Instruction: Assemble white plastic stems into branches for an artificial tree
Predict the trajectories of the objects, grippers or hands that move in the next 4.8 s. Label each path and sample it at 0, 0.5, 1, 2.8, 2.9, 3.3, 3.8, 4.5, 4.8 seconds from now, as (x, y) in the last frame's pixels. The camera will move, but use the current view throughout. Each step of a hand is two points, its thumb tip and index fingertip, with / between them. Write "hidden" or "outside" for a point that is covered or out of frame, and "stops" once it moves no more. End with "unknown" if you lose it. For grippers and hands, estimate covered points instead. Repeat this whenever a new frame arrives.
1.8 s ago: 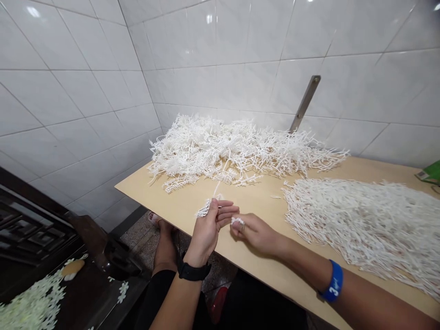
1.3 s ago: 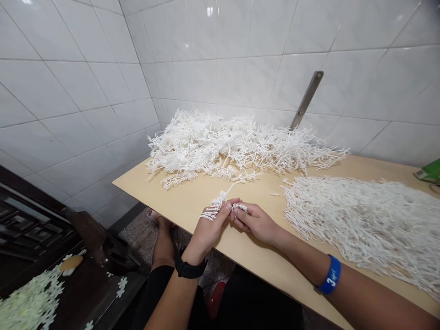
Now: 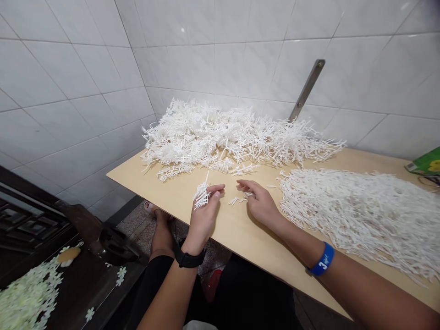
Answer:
white plastic branch sprig: (202, 194) (181, 200) (183, 199) (220, 196) (222, 195) (222, 187) (219, 186) (226, 196) (235, 188)
left hand: (219, 192)/(223, 188) (189, 189)/(197, 182) (193, 188)/(200, 180) unknown
right hand: (250, 200)/(236, 183) (220, 222)/(207, 196) (261, 181)/(260, 164) (229, 190)/(229, 188) (232, 190)/(231, 189) (237, 189)/(237, 193) (236, 192)/(236, 196) (246, 189)/(241, 187) (245, 191)/(238, 179)

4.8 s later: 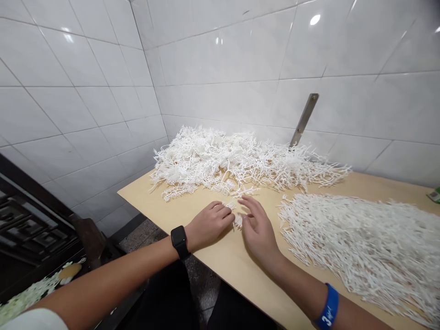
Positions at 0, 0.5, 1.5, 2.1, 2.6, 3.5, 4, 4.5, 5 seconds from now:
white plastic branch sprig: (234, 213) (232, 212) (232, 213) (207, 223) (188, 215) (191, 216) (206, 221) (215, 228) (226, 224)
left hand: (231, 221)/(231, 221) (232, 224)/(233, 222) (207, 211)/(213, 223) (222, 219)/(240, 226) (205, 205)/(216, 221) (203, 209)/(215, 207) (228, 228)/(239, 230) (228, 239)/(242, 231) (222, 225)/(227, 209)
right hand: (244, 217)/(237, 203) (237, 220)/(232, 213) (234, 215)/(231, 224) (217, 240)/(216, 254) (212, 253)/(227, 274) (252, 212)/(256, 195) (232, 234)/(223, 224) (220, 248)/(220, 229) (231, 229)/(230, 226)

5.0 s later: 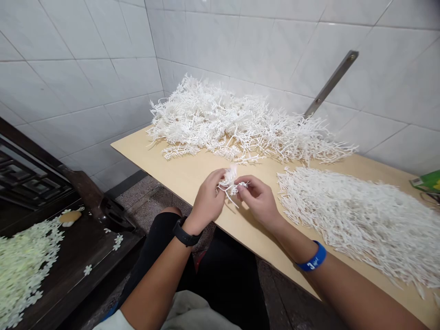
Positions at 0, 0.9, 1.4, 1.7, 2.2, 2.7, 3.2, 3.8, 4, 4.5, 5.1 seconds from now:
white plastic branch sprig: (230, 184) (253, 167) (222, 179) (224, 181) (225, 181) (213, 175) (217, 177) (221, 182) (219, 181) (209, 174) (220, 180)
left hand: (225, 185)/(232, 171) (231, 179)/(243, 188) (225, 176)/(239, 182) (227, 177)/(241, 177) (229, 176)/(242, 183) (212, 165)/(222, 175) (220, 171)/(229, 170) (223, 175)/(237, 179) (219, 175)/(230, 181) (207, 166)/(221, 174) (221, 174)/(233, 173)
right hand: (236, 188)/(235, 186) (260, 169)/(262, 169) (228, 195)/(224, 191) (223, 202)/(219, 196) (222, 196)/(224, 212) (231, 190)/(232, 205) (231, 189)/(227, 175) (222, 198)/(221, 202) (220, 197)/(223, 211) (230, 193)/(224, 200) (222, 195)/(224, 207)

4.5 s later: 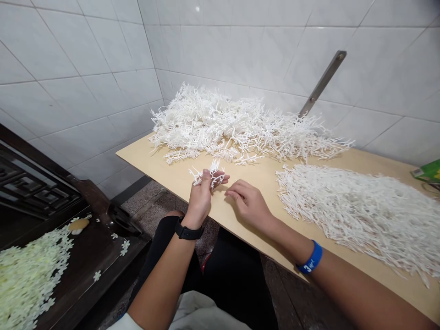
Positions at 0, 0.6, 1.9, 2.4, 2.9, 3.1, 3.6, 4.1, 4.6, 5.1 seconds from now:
white plastic branch sprig: (210, 175) (220, 180) (212, 176) (216, 180) (202, 174) (210, 173) (222, 187) (231, 179) (221, 185) (223, 184)
left hand: (207, 167)/(221, 174) (220, 174)/(232, 173) (206, 168)/(226, 167) (214, 171)/(233, 170) (197, 166)/(215, 175) (213, 169)/(224, 172) (240, 195)/(233, 204) (232, 184)/(233, 175) (220, 176)/(234, 172) (222, 175)/(236, 173)
right hand: (230, 192)/(225, 200) (222, 194)/(225, 206) (239, 190)/(228, 183) (225, 191)/(226, 192) (216, 213)/(228, 224) (227, 193)/(245, 202) (235, 183)/(231, 185) (236, 180)/(238, 183) (228, 190)/(228, 180) (227, 192)/(221, 186)

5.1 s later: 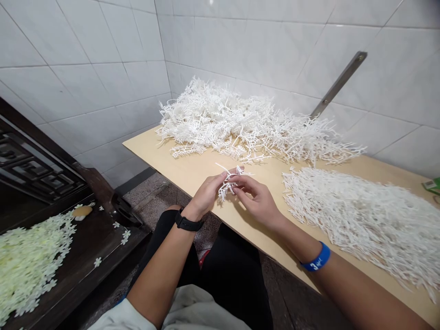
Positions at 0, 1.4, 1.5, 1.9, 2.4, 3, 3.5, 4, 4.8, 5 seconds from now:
white plastic branch sprig: (230, 182) (224, 180) (225, 180) (218, 169) (218, 169) (226, 178) (212, 168) (205, 168) (232, 217) (221, 218)
left hand: (230, 172)/(244, 171) (226, 168)/(233, 184) (222, 165)/(230, 182) (211, 162)/(223, 164) (213, 163)/(224, 164) (231, 174)/(241, 177) (208, 163)/(218, 166) (206, 165)/(212, 164) (240, 220)/(245, 215) (226, 233)/(232, 212)
right hand: (234, 189)/(227, 183) (218, 209)/(231, 223) (220, 208)/(231, 224) (241, 192)/(230, 190) (249, 178)/(240, 172) (242, 183)/(234, 179) (239, 196)/(225, 197) (220, 198)/(219, 179) (239, 220)/(234, 213) (231, 216)/(224, 217)

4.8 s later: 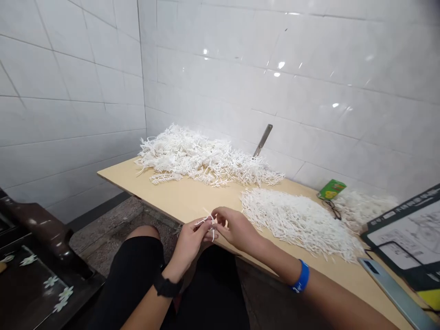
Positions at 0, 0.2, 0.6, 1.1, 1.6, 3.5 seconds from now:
long white plastic branch: (165, 177) (165, 177) (165, 177) (162, 179) (159, 158) hidden
left hand: (215, 220)/(218, 220) (206, 231)/(209, 220) (200, 243)/(211, 241) (205, 246)/(205, 255) (190, 247)/(192, 256) (201, 257)/(203, 256)
right hand: (214, 225)/(210, 220) (209, 220)/(204, 222) (247, 150)/(248, 146) (169, 181)/(167, 180) (167, 158)/(168, 163) unknown

